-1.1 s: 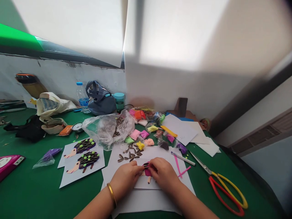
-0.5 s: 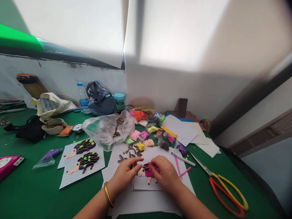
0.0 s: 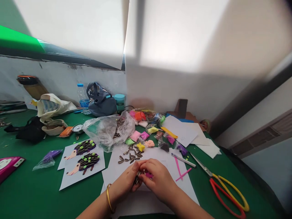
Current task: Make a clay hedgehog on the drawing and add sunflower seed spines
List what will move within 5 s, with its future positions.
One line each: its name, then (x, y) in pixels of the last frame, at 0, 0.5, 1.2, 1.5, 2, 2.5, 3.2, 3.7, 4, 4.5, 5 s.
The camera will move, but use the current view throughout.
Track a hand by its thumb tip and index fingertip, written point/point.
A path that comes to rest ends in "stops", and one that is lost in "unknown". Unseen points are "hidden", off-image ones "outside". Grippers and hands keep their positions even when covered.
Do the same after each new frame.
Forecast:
left hand: (139, 161)/(150, 163) (143, 162)/(148, 164) (138, 165)/(142, 163) (137, 174)/(146, 173) (140, 178)/(146, 178) (140, 177)/(145, 177) (140, 177)/(145, 177) (140, 177)/(145, 177) (139, 177)/(146, 176) (139, 175)/(144, 174) (142, 163)/(148, 159)
right hand: (142, 176)/(139, 173) (151, 170)/(149, 171) (151, 173)/(148, 174) (150, 173)/(148, 174) (150, 172)/(147, 173) (150, 172)/(148, 174) (150, 171)/(147, 174) (150, 173)/(147, 174) (151, 172)/(149, 174) (154, 169)/(151, 170) (149, 174)/(144, 170)

